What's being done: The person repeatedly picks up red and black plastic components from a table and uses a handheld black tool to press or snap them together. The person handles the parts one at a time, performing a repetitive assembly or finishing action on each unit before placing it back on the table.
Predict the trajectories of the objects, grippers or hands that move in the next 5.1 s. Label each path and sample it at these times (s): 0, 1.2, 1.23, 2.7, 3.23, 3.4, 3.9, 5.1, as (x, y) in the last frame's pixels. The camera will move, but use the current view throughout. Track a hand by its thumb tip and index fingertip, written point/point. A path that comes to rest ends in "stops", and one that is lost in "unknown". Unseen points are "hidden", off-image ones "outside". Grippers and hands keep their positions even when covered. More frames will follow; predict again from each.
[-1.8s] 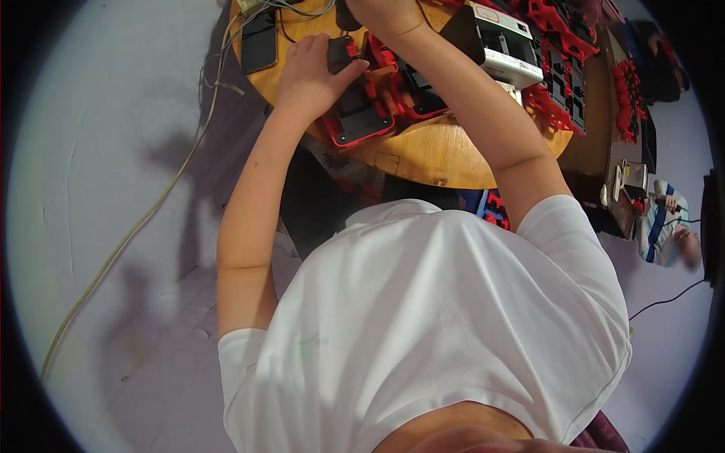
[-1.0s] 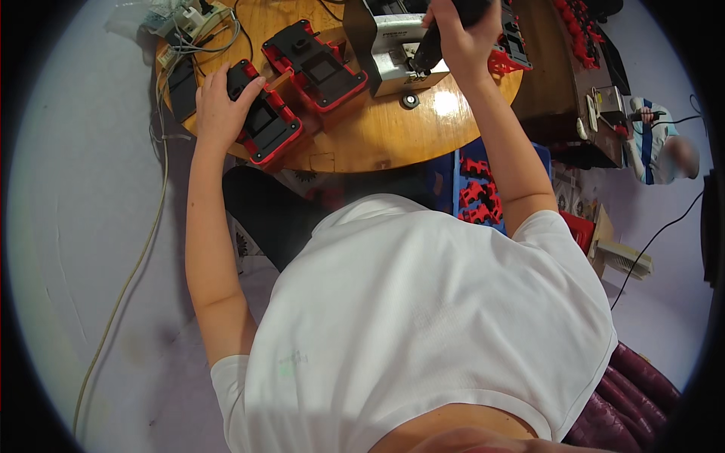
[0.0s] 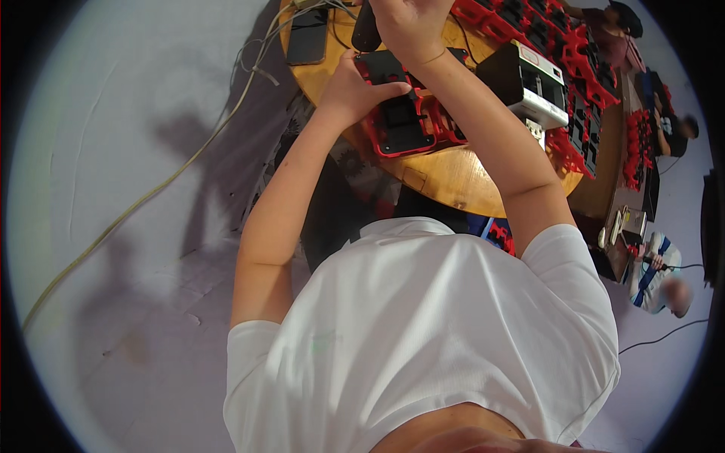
black electric screwdriver: (368, 25) (592, 94) (590, 97) (457, 171) (443, 124) (446, 122) (453, 117) (576, 132)
red and black plastic component: (394, 104) (394, 104) (394, 104) (564, 132) (554, 118) (554, 118) (554, 118) hidden
red and black plastic component: (450, 113) (475, 52) (471, 50) (585, 111) (585, 111) (585, 111) (585, 111) hidden
red and black plastic component: hidden hidden hidden (579, 44) (579, 44) (577, 37) (588, 17) (381, 56)
red and black plastic component: hidden hidden hidden (604, 83) (604, 83) (601, 78) (610, 62) (467, 92)
left hand: (411, 93)/(358, 56) (465, 23)/(427, 28) (457, 21)/(427, 33) (595, 156)/(596, 144) (576, 87)/(594, 72) (580, 88)/(587, 70) (586, 62)/(598, 50) (413, 130)/(429, 91)
right hand: outside (617, 54)/(605, 50) (608, 56)/(594, 55) (460, 105)/(451, 83) (438, 121)/(436, 86) (445, 125)/(446, 83) (446, 123)/(448, 98) (627, 106)/(598, 92)

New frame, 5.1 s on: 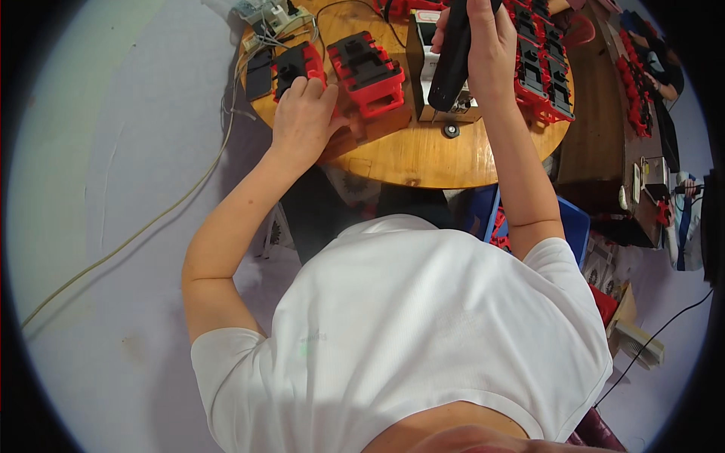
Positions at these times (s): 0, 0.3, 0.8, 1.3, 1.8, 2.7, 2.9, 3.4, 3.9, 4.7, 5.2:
black electric screwdriver: (454, 51) (438, 53) (448, 60) (489, 57) (495, 55) (466, 70) (423, 53) (414, 50) (423, 54) (487, 65) (471, 72)
red and black plastic component: (299, 72) (300, 76) (299, 90) (318, 117) stops
left hand: (340, 123)/(336, 85) (341, 125)/(337, 91) (355, 120)/(343, 83) (396, 116)/(387, 71) (332, 61)/(321, 34) (357, 85)/(339, 47) (358, 85)/(343, 48) (363, 88)/(344, 49) (361, 87)/(341, 49) (347, 72)/(330, 51) (344, 67)/(331, 51)
right hand: outside/(462, 1) outside outside/(455, 6) (535, 7)/(492, 3) (475, 17)/(498, 13) (464, 12)/(476, 15) (432, 1)/outside (405, 14)/(424, 1) (434, 12)/outside (487, 39)/(503, 30) (473, 15)/(479, 18)

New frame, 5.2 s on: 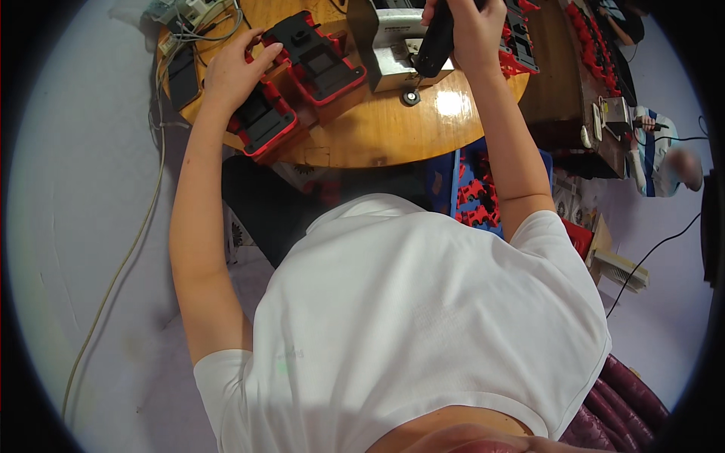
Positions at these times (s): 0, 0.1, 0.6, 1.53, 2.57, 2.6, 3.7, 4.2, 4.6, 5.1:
black electric screwdriver: (439, 36) (424, 35) (345, 41) (464, 27) (405, 35) (390, 37) (312, 54) (423, 35) (443, 38) (307, 64)

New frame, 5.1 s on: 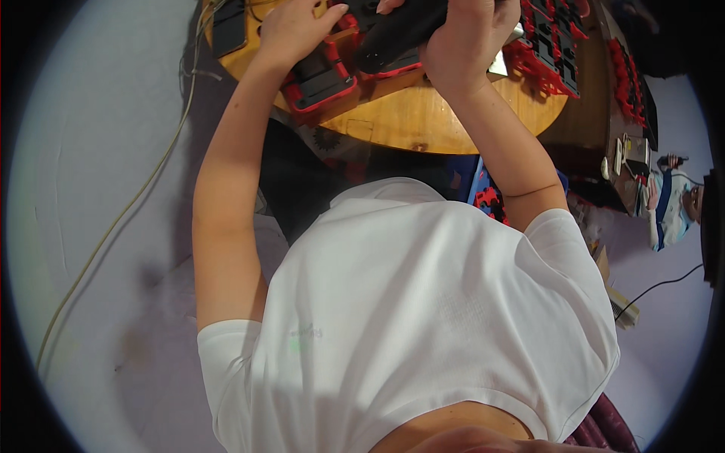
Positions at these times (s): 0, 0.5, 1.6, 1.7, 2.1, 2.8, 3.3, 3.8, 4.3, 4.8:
black electric screwdriver: (406, 28) (370, 33) (519, 41) (518, 42) (451, 30) (294, 37) (495, 25) (509, 44) outside outside
left hand: (340, 11)/outside (340, 1)/(325, 2) (341, 9)/outside (342, 8)/outside (339, 9)/outside (342, 1)/outside (345, 8)/outside (337, 8)/outside (344, 14)/(336, 1) (347, 16)/(338, 1)
right hand: outside (352, 2)/outside (531, 13)/(547, 11) (530, 15)/(547, 12) outside (241, 48)/outside outside (524, 5)/(538, 5) outside outside

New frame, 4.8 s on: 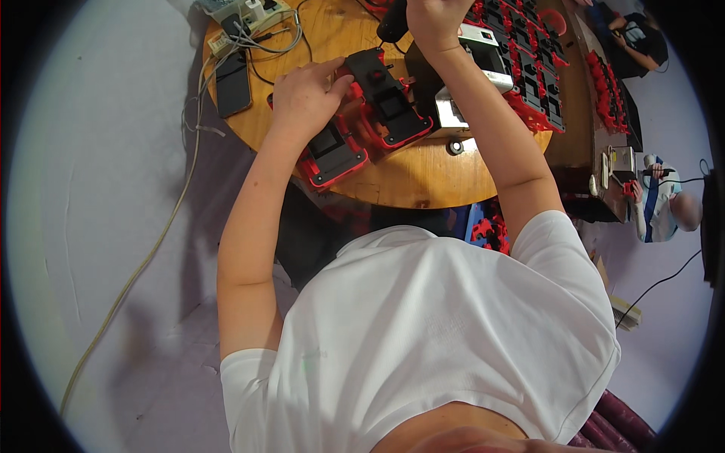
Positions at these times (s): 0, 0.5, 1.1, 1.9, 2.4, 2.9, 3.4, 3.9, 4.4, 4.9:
black electric screwdriver: (394, 22) (476, 69) (534, 99) (363, 24) (361, 32) (521, 98) (485, 91) (345, 43) (533, 91) (540, 104)
left hand: (349, 81)/(338, 62) (342, 76)/(334, 58) (340, 74)/(332, 61) (335, 91)/(302, 65) (338, 90)/(314, 69) (323, 90)/(297, 68) (327, 90)/(299, 69) (336, 90)/(308, 68) (326, 90)/(301, 69) (320, 90)/(296, 70)
right hand: outside (509, 3)/(502, 7) (522, 81)/(538, 74) outside outside (533, 67)/(540, 63) (530, 20)/(517, 28) outside (537, 61)/(545, 58) (528, 95)/(540, 86)

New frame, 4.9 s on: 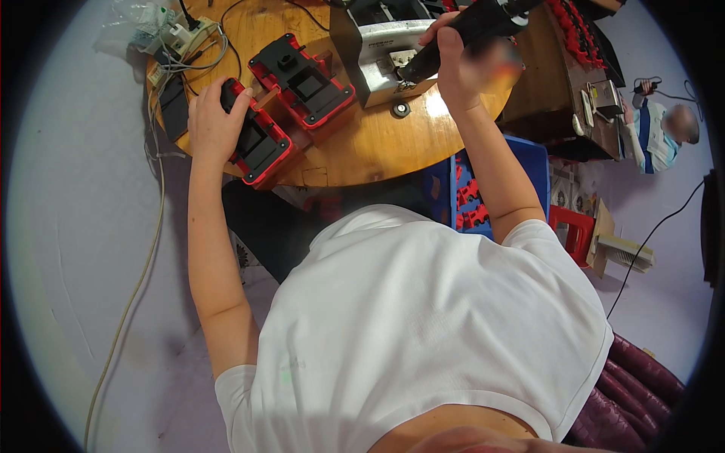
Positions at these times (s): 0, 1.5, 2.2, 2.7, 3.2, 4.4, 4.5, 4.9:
black electric screwdriver: (464, 34) (475, 44) outside (468, 23) (484, 35) (422, 43) (411, 39) (216, 47)
right hand: (444, 27)/(461, 15) (460, 44)/(472, 14) outside outside (449, 21)/(474, 15) outside outside outside

